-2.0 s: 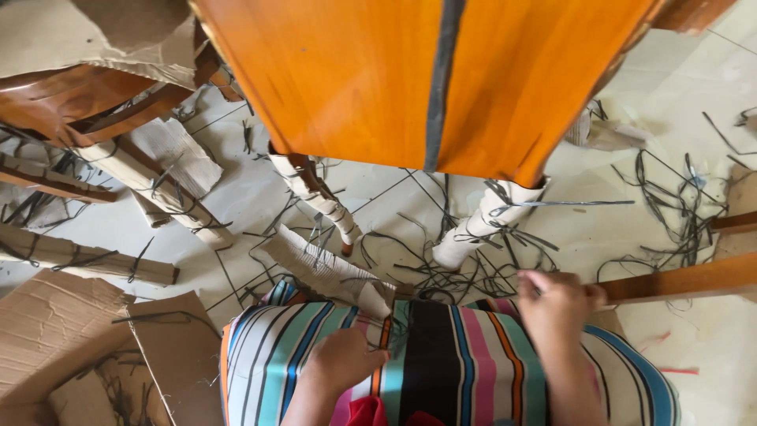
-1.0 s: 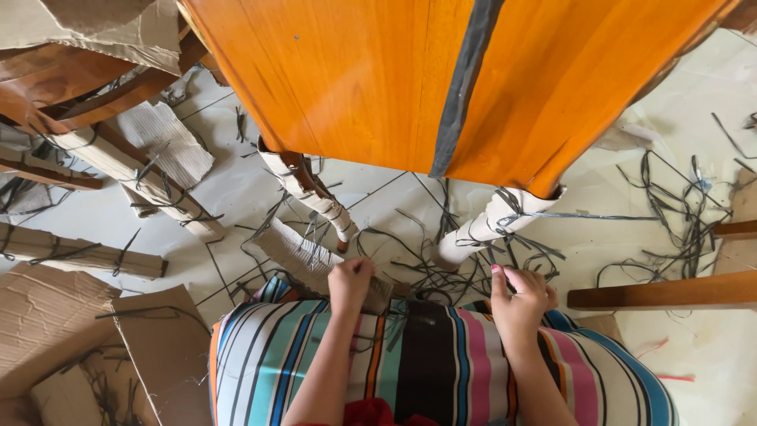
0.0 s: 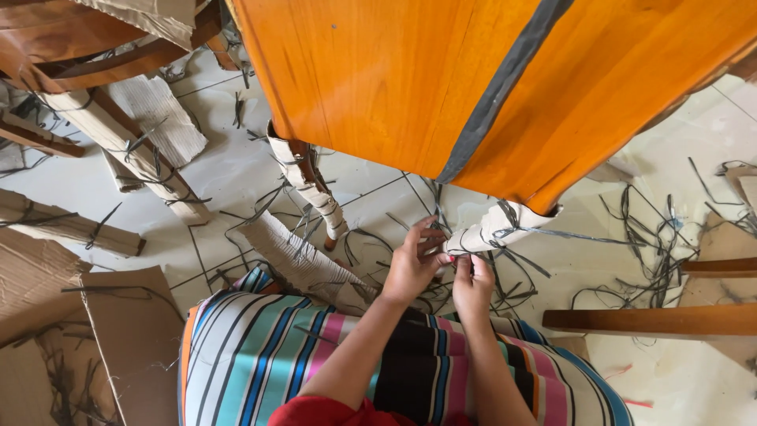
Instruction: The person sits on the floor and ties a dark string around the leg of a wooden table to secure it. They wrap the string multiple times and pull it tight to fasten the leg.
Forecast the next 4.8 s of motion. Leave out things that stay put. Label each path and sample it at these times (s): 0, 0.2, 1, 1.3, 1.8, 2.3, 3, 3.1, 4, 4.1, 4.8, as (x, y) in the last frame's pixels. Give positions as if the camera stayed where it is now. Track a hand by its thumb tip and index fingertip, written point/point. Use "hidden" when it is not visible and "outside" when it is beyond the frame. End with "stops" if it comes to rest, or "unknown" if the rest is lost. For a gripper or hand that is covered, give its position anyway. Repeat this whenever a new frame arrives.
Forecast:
dark plastic string: (455, 250) (457, 245) (441, 260) (444, 269) (448, 265) (465, 269) (478, 263) (479, 267) (449, 264) (448, 264) (458, 274)
left hand: (451, 254)/(433, 215) (451, 250)/(448, 221) (397, 274)/(404, 275) (432, 313)/(435, 310) (450, 274)/(448, 280) (462, 266)/(455, 269) (465, 258)/(458, 266) (463, 259)/(457, 268) (458, 266)/(454, 262) stops
right hand: (468, 260)/(468, 253) (466, 261)/(456, 262) (456, 267)/(454, 256) (452, 278)/(458, 273) (461, 280)/(457, 278) (481, 288)/(479, 288) (508, 294)/(509, 290) (497, 312)/(496, 310) (463, 276)/(455, 286) (459, 281)/(455, 294) (479, 303)/(472, 302)

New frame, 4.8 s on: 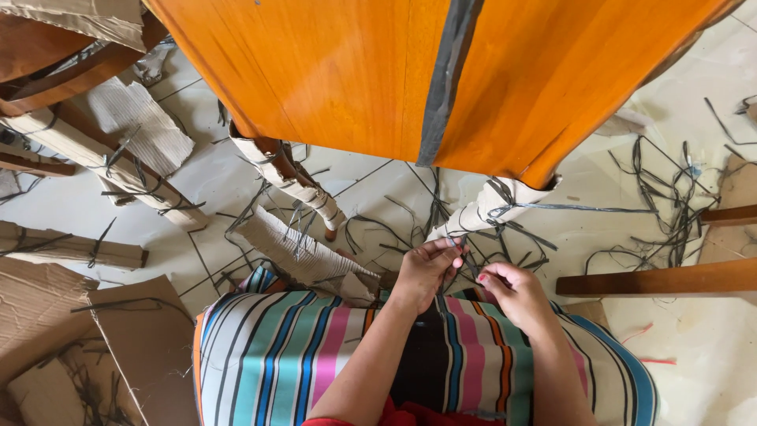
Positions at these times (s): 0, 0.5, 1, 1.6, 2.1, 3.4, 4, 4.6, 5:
dark plastic string: (461, 251) (464, 248) (455, 245) (459, 255) (459, 235) (469, 247) (459, 251) (457, 242) (457, 239)
left hand: (460, 248)/(458, 242) (462, 251)/(457, 242) (463, 257)/(458, 253) (459, 264)/(461, 261) (432, 250)/(441, 256) (450, 245)/(457, 248) (463, 246)/(461, 243) stops
right hand: (486, 278)/(479, 278) (484, 273)/(483, 264) (453, 247)/(450, 247) (472, 263)/(467, 262) (490, 237)/(484, 249) (491, 264)/(481, 266) (454, 277)/(465, 300) (464, 250)/(463, 257) (462, 242)/(466, 235)

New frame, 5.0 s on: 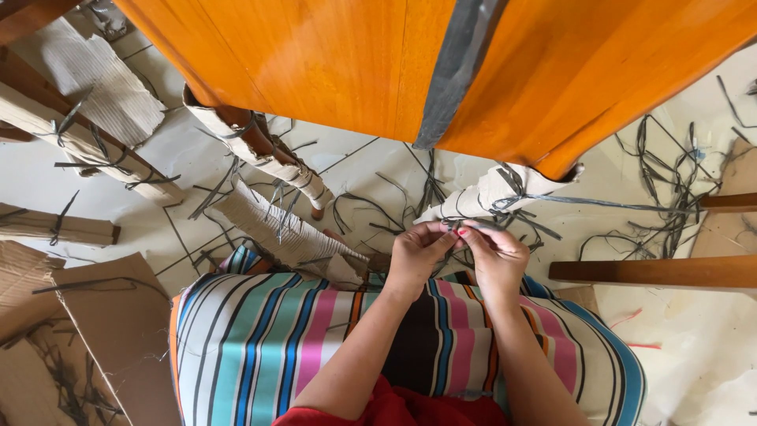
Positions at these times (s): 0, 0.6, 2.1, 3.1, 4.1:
dark plastic string: (454, 225) (454, 223) (457, 214) (459, 208) (459, 208)
dark plastic string: hidden hidden hidden (395, 318) (372, 302)
left hand: (459, 233)/(457, 229) (449, 233)/(448, 223) (411, 209)/(418, 212) (363, 309)/(368, 299) (361, 313)/(370, 305)
right hand: (459, 228)/(464, 221) (451, 236)/(451, 227) (492, 214)/(500, 215) (396, 280)/(401, 279) (375, 280)/(377, 273)

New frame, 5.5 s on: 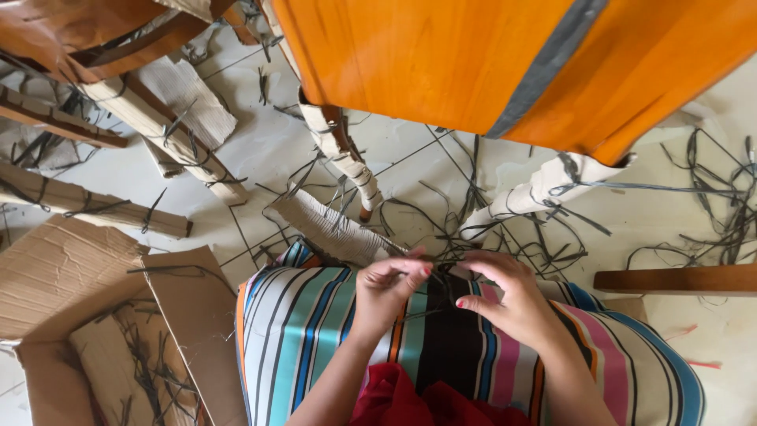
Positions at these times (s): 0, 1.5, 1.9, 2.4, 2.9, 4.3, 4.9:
dark plastic string: (440, 263) (493, 225) (487, 224) (472, 233) (485, 241) (477, 240) (480, 224)
left hand: (435, 271)/(431, 266) (439, 201)/(436, 189) (471, 204)/(480, 202) (442, 233)/(450, 236) (478, 242)/(491, 242) (471, 254)/(477, 258) (438, 223)/(444, 231)
right hand: (453, 299)/(458, 261) (549, 218)/(548, 211) (507, 224)/(498, 223) (501, 232)/(499, 230) (492, 269)/(487, 267) (485, 252)/(479, 249) (514, 225)/(509, 231)

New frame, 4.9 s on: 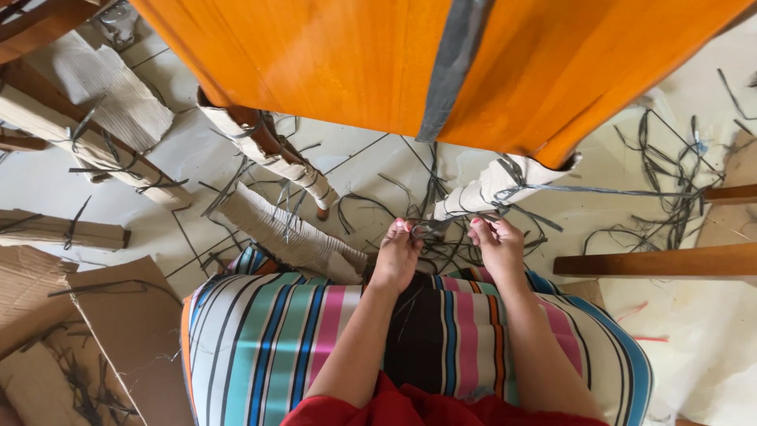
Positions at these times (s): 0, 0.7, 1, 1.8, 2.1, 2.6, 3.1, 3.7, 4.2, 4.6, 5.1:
left hand: (400, 221)/(406, 229) (439, 227)/(442, 233) (435, 235)/(444, 237) (449, 233)/(447, 233) (447, 230)/(446, 233) (448, 230)/(444, 231) (445, 232)/(441, 233) (446, 234)/(443, 238) (443, 233)/(447, 228) (439, 235)/(431, 233) (425, 235)/(427, 228)
right hand: (476, 220)/(471, 227) (454, 233)/(453, 226) (457, 229)/(456, 231) (446, 252)/(448, 239) (443, 251)/(449, 246) (441, 239)/(446, 235) (452, 232)/(454, 229) (453, 233)/(454, 226) (448, 235)/(451, 223) (450, 233)/(452, 227) (477, 220)/(480, 218)

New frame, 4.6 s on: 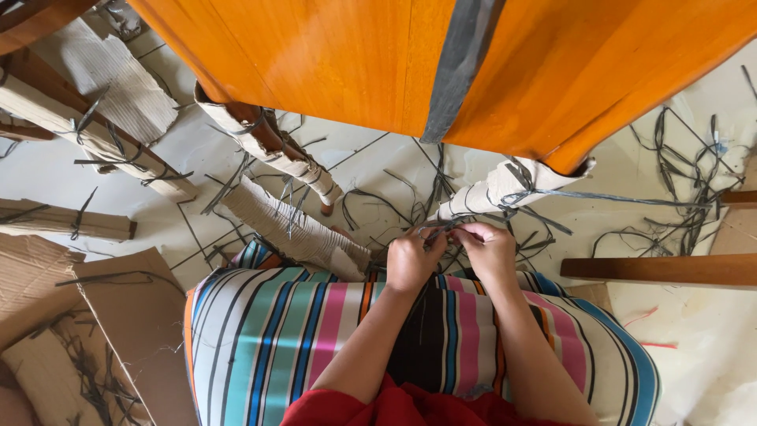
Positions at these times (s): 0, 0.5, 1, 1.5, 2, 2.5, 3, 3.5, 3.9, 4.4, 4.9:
orange wooden table with wrapped legs: (420, 62) (420, 62) (420, 62) (420, 62) (420, 62) (420, 62) (420, 62) (420, 62) (420, 62) outside outside
left hand: (444, 232)/(436, 230) (430, 232)/(431, 225) (314, 249)/(318, 237) (254, 291)/(265, 283) (268, 276)/(276, 273) (273, 270)/(280, 268) (275, 268)/(281, 266) (271, 269)/(280, 264) (267, 238)/(259, 223) (284, 102)/(287, 128) (297, 103)/(299, 130)
right hand: (456, 230)/(457, 225) (484, 217)/(487, 215) (403, 301)/(395, 270) (301, 163)/(327, 121) (306, 102)/(304, 142) (289, 80)/(291, 89) (279, 66)/(279, 76) (343, 208)/(340, 186) (474, 182)/(499, 156) (476, 163)/(488, 170) (505, 127)/(505, 145)

